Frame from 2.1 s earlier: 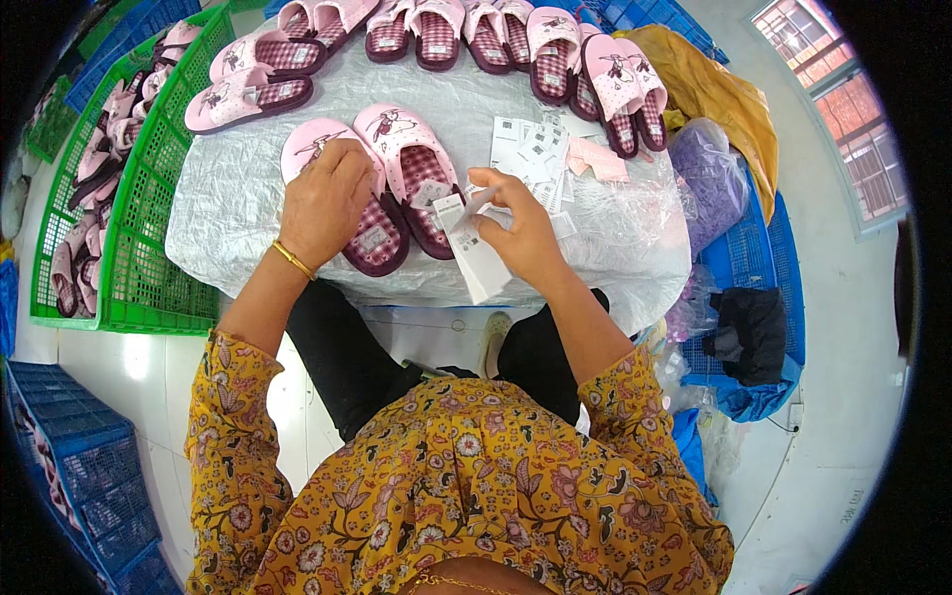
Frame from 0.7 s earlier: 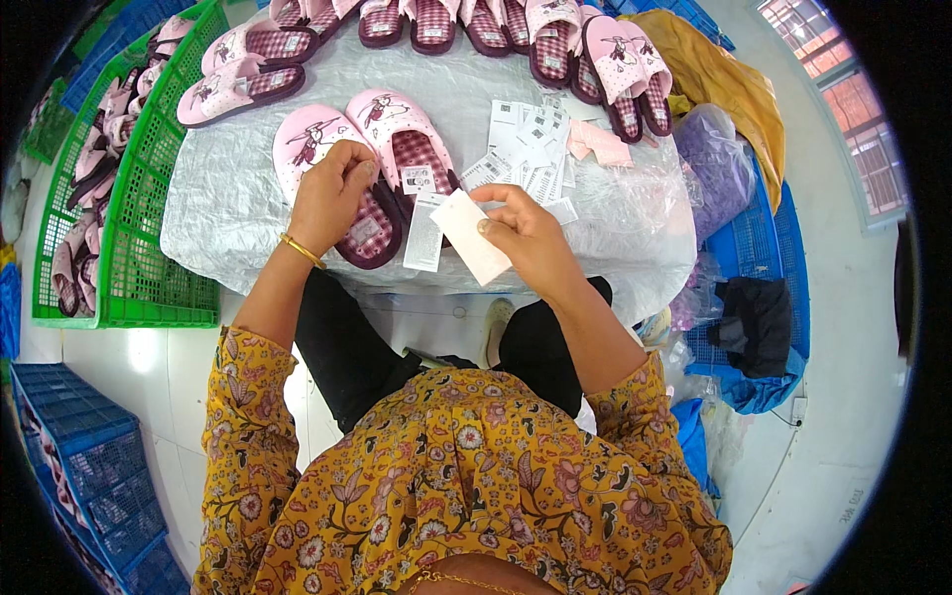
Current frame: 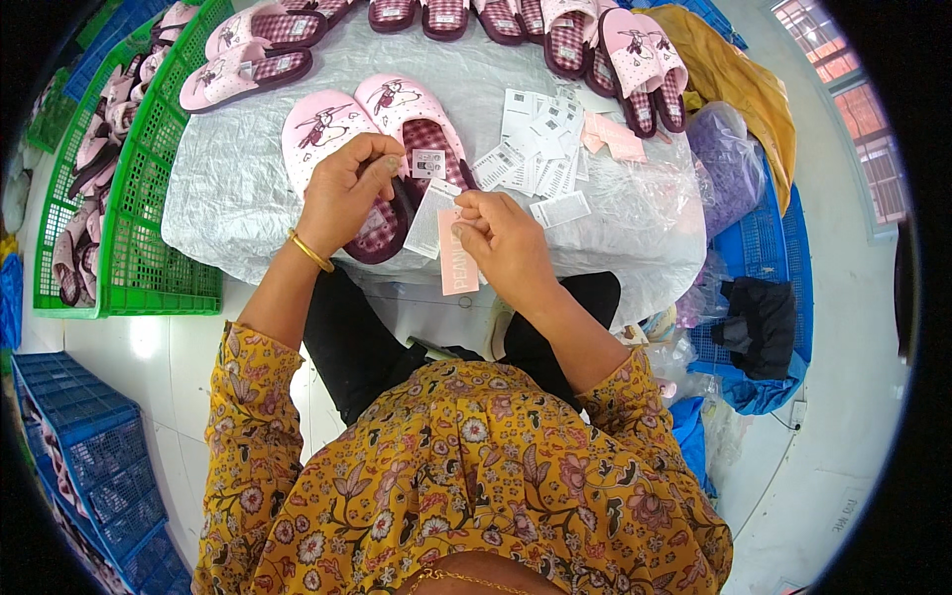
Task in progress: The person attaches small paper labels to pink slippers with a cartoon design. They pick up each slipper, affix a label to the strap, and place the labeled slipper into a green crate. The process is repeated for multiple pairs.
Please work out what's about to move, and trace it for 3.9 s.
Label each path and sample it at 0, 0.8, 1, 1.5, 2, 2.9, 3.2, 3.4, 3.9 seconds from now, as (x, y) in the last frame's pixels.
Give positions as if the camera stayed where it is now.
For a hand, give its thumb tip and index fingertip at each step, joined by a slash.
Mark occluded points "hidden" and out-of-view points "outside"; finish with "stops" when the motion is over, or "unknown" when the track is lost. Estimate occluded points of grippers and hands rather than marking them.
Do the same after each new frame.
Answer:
bunch of pink and white paper tags: (448, 241) (450, 241) (440, 226) (432, 210) (431, 215) (430, 219) (429, 221) (432, 220) (431, 210)
left hand: (394, 163)/(402, 158) (412, 188)/(419, 182) (411, 187)/(419, 182) (414, 186)/(426, 177) (417, 196)/(427, 191) (418, 196)/(424, 189) (417, 196)/(422, 189) (420, 195)/(425, 189) (411, 196)/(413, 189)
right hand: (462, 228)/(462, 206) (459, 213)/(467, 210) (457, 194)/(466, 192) (443, 193)/(446, 168) (436, 198)/(448, 172) (436, 198)/(441, 173) (435, 202)/(438, 178) (436, 201)/(437, 179) (449, 202)/(457, 170)

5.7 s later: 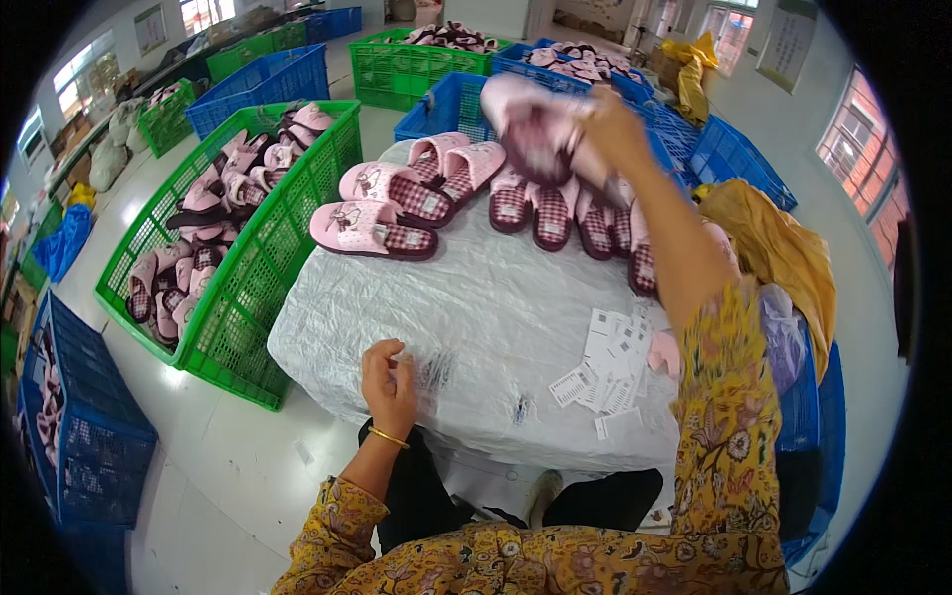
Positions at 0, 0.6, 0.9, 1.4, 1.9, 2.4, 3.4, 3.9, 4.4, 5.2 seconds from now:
pair of pink cartoon slippers: (544, 131) (564, 154) (564, 154) hidden hidden hidden hidden hidden hidden hidden
pair of pink cartoon slippers: (384, 211) (383, 217) (439, 292) (507, 360) stops
pink Peanuts hang tag: hidden hidden hidden hidden hidden hidden (643, 376) (641, 378) (694, 395) (692, 409)
left hand: (397, 359)/(392, 348) (402, 374)/(389, 351) (401, 360)/(375, 326) (426, 348)/(425, 333) (418, 344)/(417, 332) (418, 343)/(409, 327) (646, 400)/(645, 364) (649, 368)/(651, 368) (704, 399)/(691, 400) (691, 416)/(683, 416)
right hand: (555, 162)/(568, 134) (392, 207)/(398, 202) (450, 282)/(456, 273) (571, 370)/(577, 358) (658, 355)/(664, 348) (678, 345)/(681, 341) (707, 410)/(727, 402) (702, 397)/(715, 386) (637, 412)/(639, 409) (684, 469)/(688, 460)

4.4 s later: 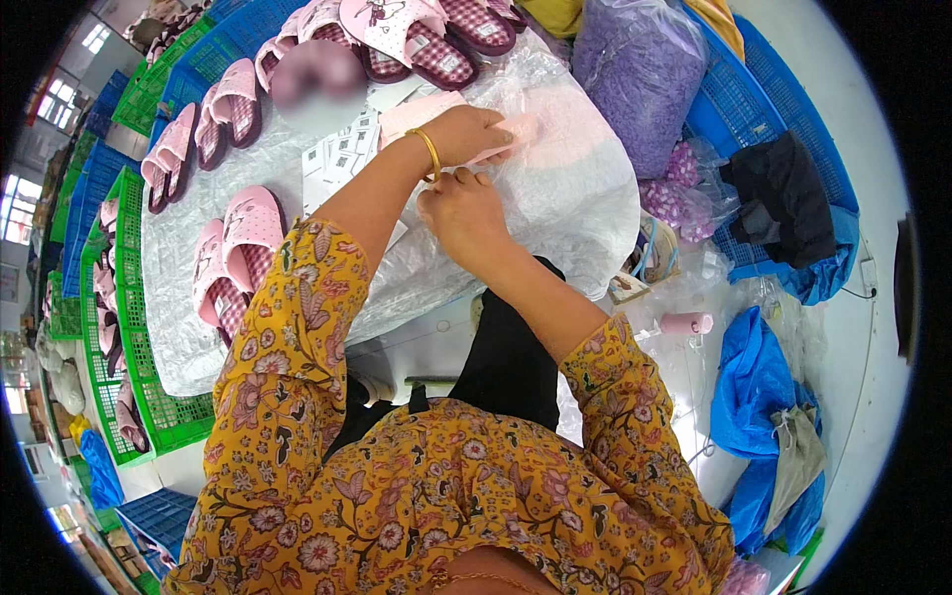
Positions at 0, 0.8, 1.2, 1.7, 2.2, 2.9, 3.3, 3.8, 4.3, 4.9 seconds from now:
pink Peanuts hang tag: (498, 141) (481, 165) (427, 213) (425, 225) (425, 233) (429, 249) (400, 359) hidden hidden hidden
long white QR code label: hidden hidden hidden hidden hidden hidden hidden (303, 240) (311, 226) (318, 213)
left hand: (515, 137)/(507, 148) (479, 176)/(482, 179) (432, 215)/(434, 203) (428, 232)/(427, 216) (425, 238)/(424, 223) (418, 256)/(437, 237) (398, 318)/(422, 320) (406, 319)/(402, 314) (338, 222)/(317, 204) (329, 196)/(314, 184)
right hand: (430, 211)/(433, 205) (493, 258)/(498, 240) (463, 267)/(477, 238) (459, 273)/(462, 261) (462, 273)/(467, 257) (465, 267)/(473, 258) (447, 337)/(444, 328) (432, 332)/(435, 307) (426, 302)/(424, 281) (442, 299)/(443, 278)

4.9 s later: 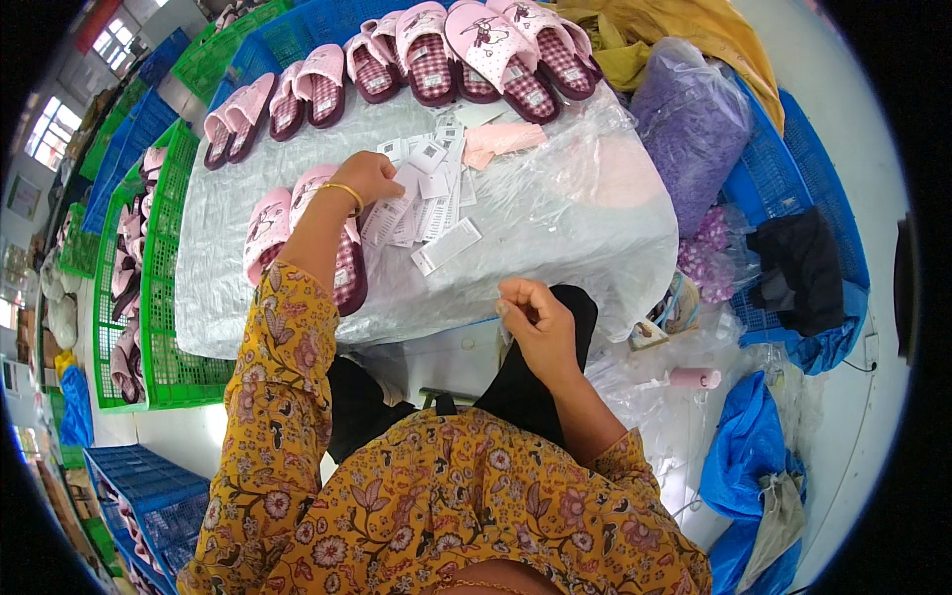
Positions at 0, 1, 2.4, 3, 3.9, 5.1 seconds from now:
long white QR code label: (390, 205) (459, 278) (460, 305) (456, 340) (473, 303) (472, 329)
white barcode tag: (446, 245) (446, 245) (446, 245) (446, 245) (451, 241) (471, 253)
left hand: (400, 193)/(386, 178) (450, 300)/(450, 293) (460, 289)/(459, 289) (465, 310)/(469, 316) (428, 265)/(418, 248) (444, 282)/(447, 275)
right hand: (500, 307)/(504, 289) (492, 269)/(496, 260) (488, 296)/(498, 271) (482, 320)/(485, 311) (493, 303)/(495, 295) (472, 302)/(483, 283)

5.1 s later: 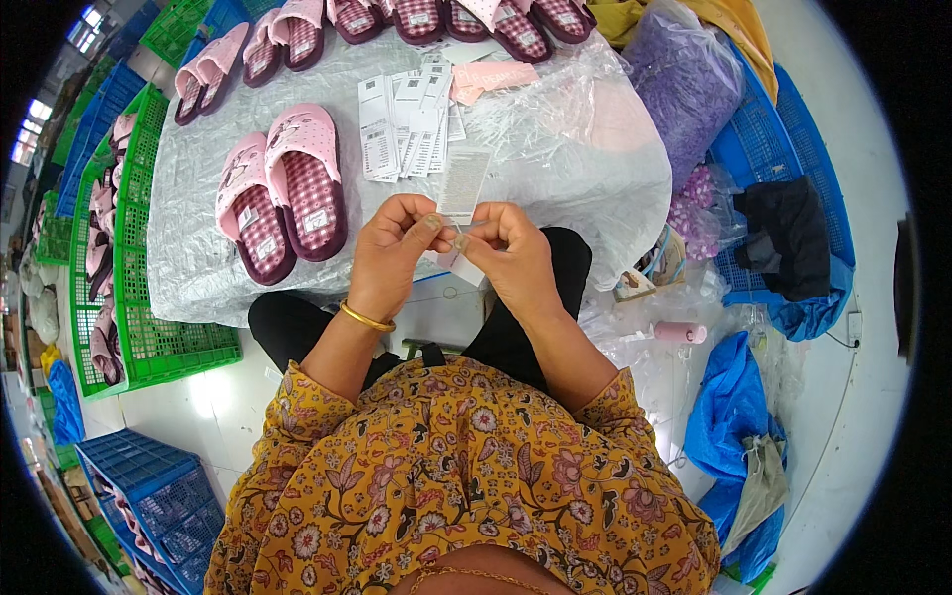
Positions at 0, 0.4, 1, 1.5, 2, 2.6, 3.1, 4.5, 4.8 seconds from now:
long white QR code label: (466, 266) (470, 267) (462, 261) hidden hidden hidden hidden (373, 265) (375, 276)
white barcode tag: (463, 186) (474, 223) (474, 227) (475, 254) (479, 256) (493, 251) (498, 257) (319, 279) (325, 287)
small white square label: hidden hidden hidden (424, 120) (414, 125) (486, 193) (501, 232) (343, 270) (352, 278)
left hand: (433, 218)/(436, 211) (441, 226)/(447, 226) (453, 237)/(454, 231) (433, 136)/(415, 114) (416, 135)/(407, 125) (466, 183)/(466, 183) (488, 224)/(492, 216) (292, 187)/(291, 172) (292, 182)/(295, 177)
right hand: (462, 239)/(473, 220) (469, 240)/(478, 226) (491, 242)/(491, 215) (483, 222)/(484, 214) (488, 229)/(490, 220) (492, 207)/(492, 195) (502, 230)/(503, 208) (300, 195)/(304, 188) (315, 209)/(321, 183)

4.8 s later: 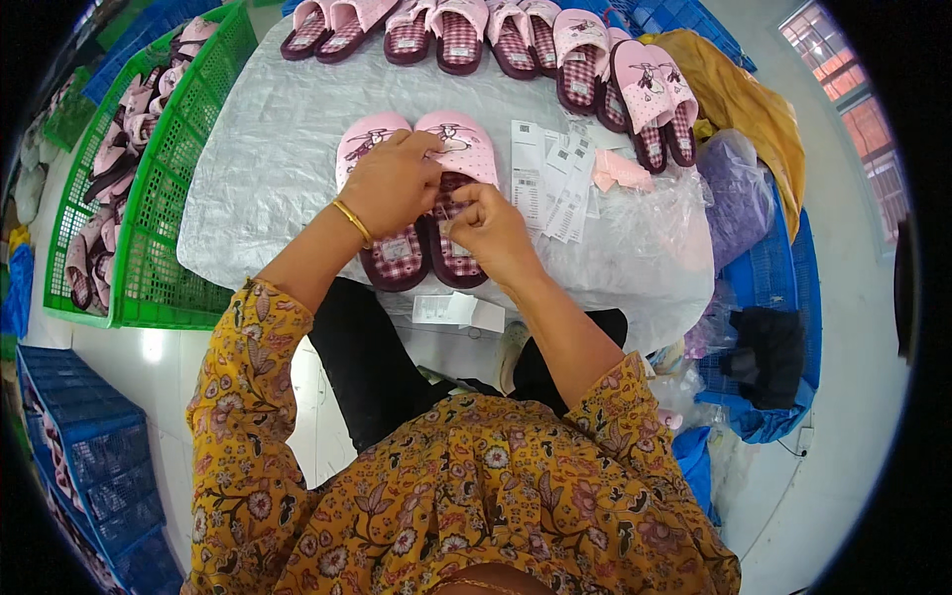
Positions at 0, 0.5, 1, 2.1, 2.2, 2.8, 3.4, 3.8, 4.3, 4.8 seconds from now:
pink Peanuts hang tag: hidden hidden hidden (465, 290) (467, 290) (460, 302) (459, 301) (454, 291) (445, 292) (458, 282)
long white QR code label: (486, 314) (493, 310) (490, 314) hidden hidden hidden hidden (503, 298) (482, 325) (481, 307)
white barcode tag: (437, 309) (443, 308) (442, 305) (483, 327) (483, 327) (487, 336) (487, 335) (494, 330) (469, 330) (497, 321)
left hand: (432, 187)/(434, 183) (419, 192)/(434, 187) (426, 195)/(434, 193) (384, 196)/(387, 178) (387, 197)/(388, 180) (399, 210)/(416, 201) (406, 206)/(415, 195) (382, 171)/(381, 169) (377, 170)/(375, 168) (419, 190)/(414, 182)
right hand: (446, 226)/(457, 202) (439, 231)/(452, 208) (434, 215)/(454, 197) (434, 222)/(439, 208) (433, 228)/(439, 211) (434, 232)/(440, 213) (431, 218)/(439, 203) (518, 287)/(517, 265) (489, 295)/(493, 277) (507, 273)/(509, 266)

